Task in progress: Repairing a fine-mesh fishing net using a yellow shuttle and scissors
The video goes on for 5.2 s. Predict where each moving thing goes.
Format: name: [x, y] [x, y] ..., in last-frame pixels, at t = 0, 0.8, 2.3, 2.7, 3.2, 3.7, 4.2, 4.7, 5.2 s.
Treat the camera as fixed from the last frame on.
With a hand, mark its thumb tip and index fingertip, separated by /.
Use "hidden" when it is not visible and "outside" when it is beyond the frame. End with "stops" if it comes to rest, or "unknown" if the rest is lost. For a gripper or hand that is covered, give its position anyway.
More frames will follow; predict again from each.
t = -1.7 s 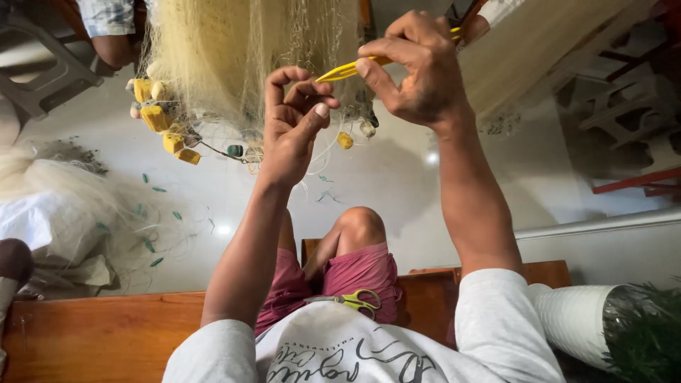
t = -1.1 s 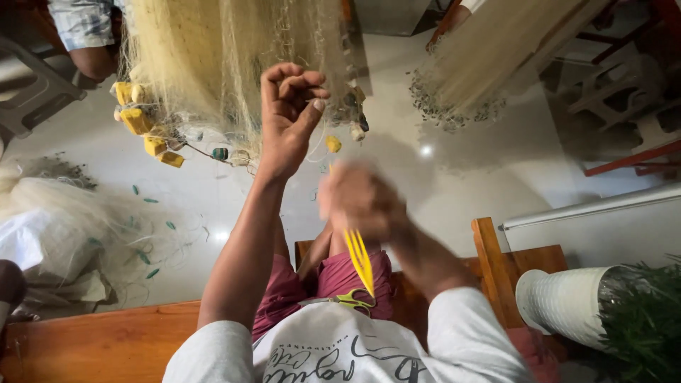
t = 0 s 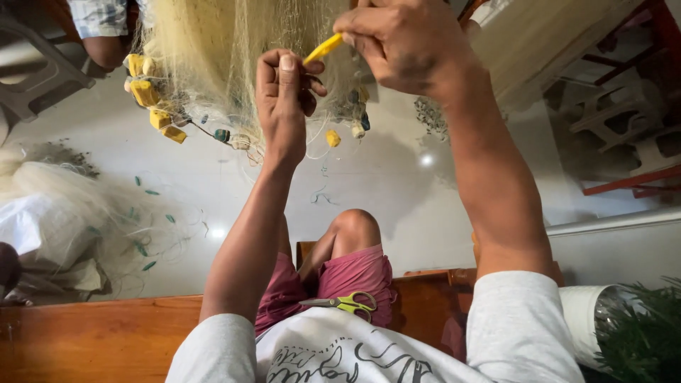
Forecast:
yellow netting shuttle: [343, 38] [372, 101] [364, 111] [373, 53] [324, 48] [443, 94] [418, 178] [450, 181] [451, 179]
fine-mesh fishing net with yellow floats: [245, 55] [237, 64] [252, 58] [244, 57] [232, 53] [236, 51] [259, 56] [278, 62] [279, 63]
left hand: [288, 60]/[297, 64] [302, 73]/[303, 70] [283, 71]/[289, 75] [280, 68]/[294, 79] [313, 56]/[323, 62] [310, 51]/[317, 51] [353, 58]/[368, 45] [363, 39]/[409, 41] [374, 44]/[383, 37]
right hand: [352, 32]/[334, 31] [356, 118]/[360, 94] [381, 123]/[365, 120] [342, 48]/[342, 33] [310, 51]/[309, 24] [445, 110]/[447, 117] [398, 172]/[388, 166] [433, 173]/[422, 164] [435, 172]/[424, 163]

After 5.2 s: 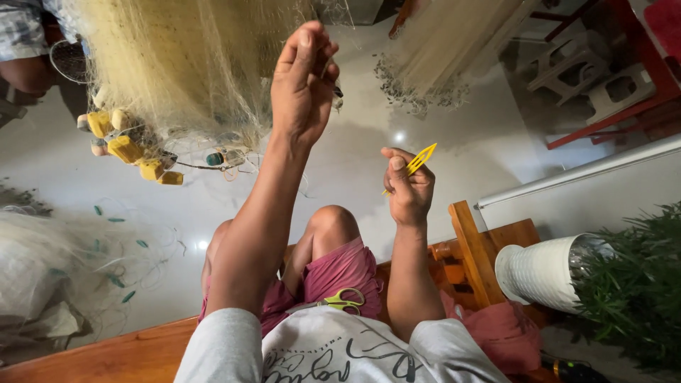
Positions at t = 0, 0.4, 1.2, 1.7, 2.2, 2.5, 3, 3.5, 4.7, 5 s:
yellow netting shuttle: [413, 166] [399, 165] [383, 176] [312, 214] [308, 219] [293, 170] [230, 50] [217, 316] [319, 115] [277, 121]
fine-mesh fishing net with yellow floats: [204, 72] [197, 71] [192, 72] [172, 76] [150, 76] [136, 79] [142, 78] [177, 75] [173, 77] [157, 82]
left hand: [307, 38]/[315, 28] [268, 64]/[287, 79] [278, 78]/[276, 55] [176, 104]/[184, 101] [232, 107]/[203, 100] [240, 109]/[195, 91] [240, 111]/[194, 84] [248, 109]/[209, 90] [215, 99]/[223, 86] [223, 98]/[214, 92]
right hand: [396, 161]/[384, 153] [381, 161]/[371, 154] [362, 178]/[352, 171] [294, 222]/[282, 202] [292, 225]/[280, 201] [296, 178]/[304, 179] [214, 65]/[206, 43] [216, 337]/[191, 344] [309, 117]/[295, 105] [272, 130]/[260, 111]

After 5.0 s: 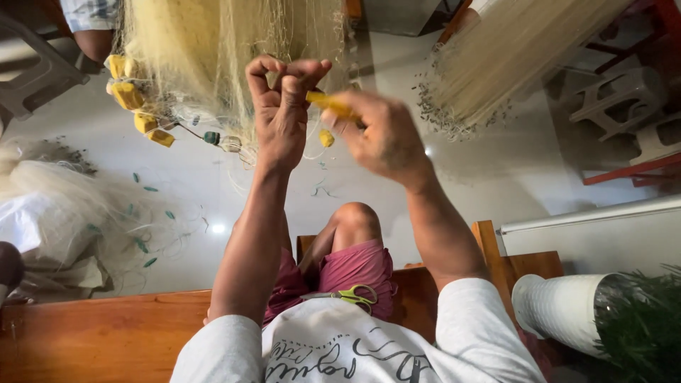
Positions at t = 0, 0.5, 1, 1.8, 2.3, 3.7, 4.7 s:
yellow netting shuttle: [336, 107] [339, 182] [378, 203] [380, 198] [390, 60] [376, 35] [505, 22]
fine-mesh fishing net with yellow floats: [234, 59] [225, 64] [233, 66] [236, 71] [226, 63] [282, 63] [238, 67]
left hand: [290, 80]/[282, 74] [289, 87]/[278, 84] [296, 103]/[285, 100] [323, 122]/[297, 102] [274, 81]/[287, 83] [310, 51]/[321, 60] [295, 72]/[298, 70]
right hand: [331, 115]/[322, 97] [328, 178]/[317, 165] [359, 197]/[351, 186] [348, 188]/[334, 167] [348, 61]/[347, 52] [378, 30]/[368, 30] [490, 30]/[504, 18]

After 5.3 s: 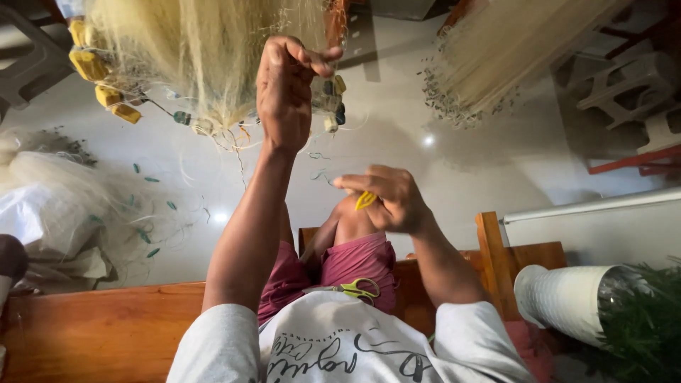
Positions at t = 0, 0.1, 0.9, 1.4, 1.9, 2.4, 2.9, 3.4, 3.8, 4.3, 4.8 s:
yellow netting shuttle: [367, 199] [362, 189] [350, 188] [321, 207] [364, 131] [349, 70] [337, 82] [351, 91] [325, 90] [368, 281] [408, 41]
fine-mesh fishing net with yellow floats: [204, 51] [206, 50] [244, 51] [252, 48] [222, 51] [212, 53] [225, 55] [251, 56] [256, 60] [236, 56] [213, 57]
left hand: [276, 53]/[305, 60] [274, 43]/[306, 55] [249, 95]/[265, 101] [233, 83]/[258, 111] [273, 96]/[266, 98] [288, 91]/[265, 95] [303, 104]/[279, 100] [320, 113]/[297, 110] [313, 117]/[313, 110] [311, 106]/[282, 95] [312, 93]/[286, 93]
right hand: [360, 189]/[339, 182] [360, 182]/[335, 176] [333, 187]/[322, 174] [302, 207]/[291, 192] [381, 140]/[353, 112] [322, 69]/[321, 53] [325, 79]/[330, 79] [340, 86]/[351, 88] [325, 100]/[324, 76] [377, 199]/[382, 174] [384, 51]/[358, 45]

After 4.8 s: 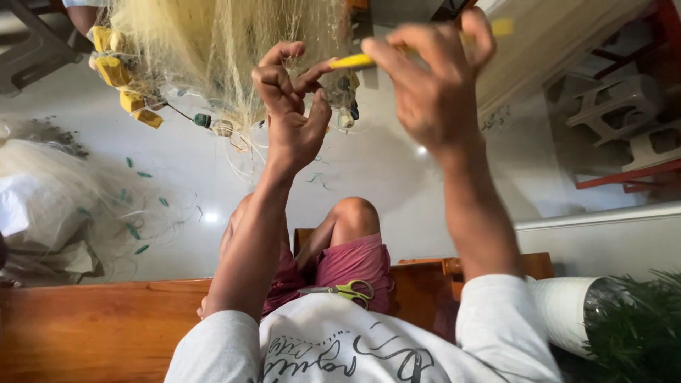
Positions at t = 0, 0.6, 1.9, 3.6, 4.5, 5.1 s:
yellow netting shuttle: [415, 46] [358, 128] [541, 165] [437, 97] [419, 22] [548, 182]
fine-mesh fishing net with yellow floats: [223, 51] [232, 54] [243, 56] [254, 53] [242, 48] [248, 60]
left hand: [317, 93]/[293, 90] [301, 87]/[286, 89] [302, 82]/[279, 91] [283, 79]/[283, 94] [313, 61]/[306, 76] [327, 78]/[312, 85]
right hand: [391, 54]/[366, 47] [367, 125]/[353, 112] [561, 178]/[568, 151] [413, 115]/[391, 104] [405, 34]/[421, 14] [562, 201]/[558, 176]

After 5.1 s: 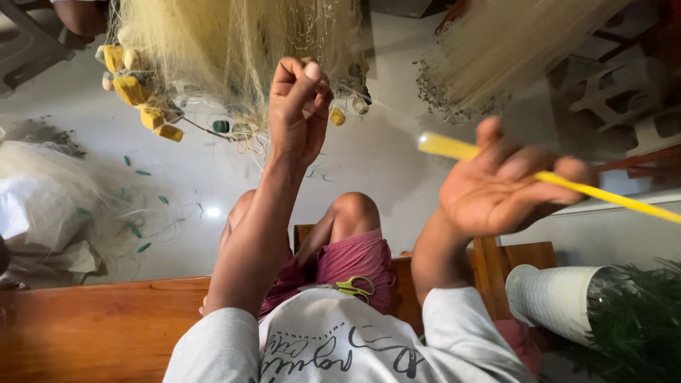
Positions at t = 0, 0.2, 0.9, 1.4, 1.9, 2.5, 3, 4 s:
yellow netting shuttle: [548, 178] [479, 206] [311, 63] outside [396, 122] [319, 115] [316, 88] [458, 67]
fine-mesh fishing net with yellow floats: [234, 55] [240, 55] [251, 37] [245, 33] [238, 33] [238, 36] [240, 33] [251, 29]
left hand: [317, 72]/[302, 80] [330, 78]/[324, 67] [236, 80]/[248, 83] [278, 64]/[281, 66] [329, 79]/[303, 76] [243, 75]/[223, 77] [248, 75]/[232, 76] [266, 56]/[249, 58]
right hand: [562, 198]/[558, 172] [481, 212]/[457, 203] [318, 77]/[310, 64] outside [384, 127]/[378, 108] [324, 115]/[321, 124] [309, 97]/[303, 83] [454, 69]/[418, 56]

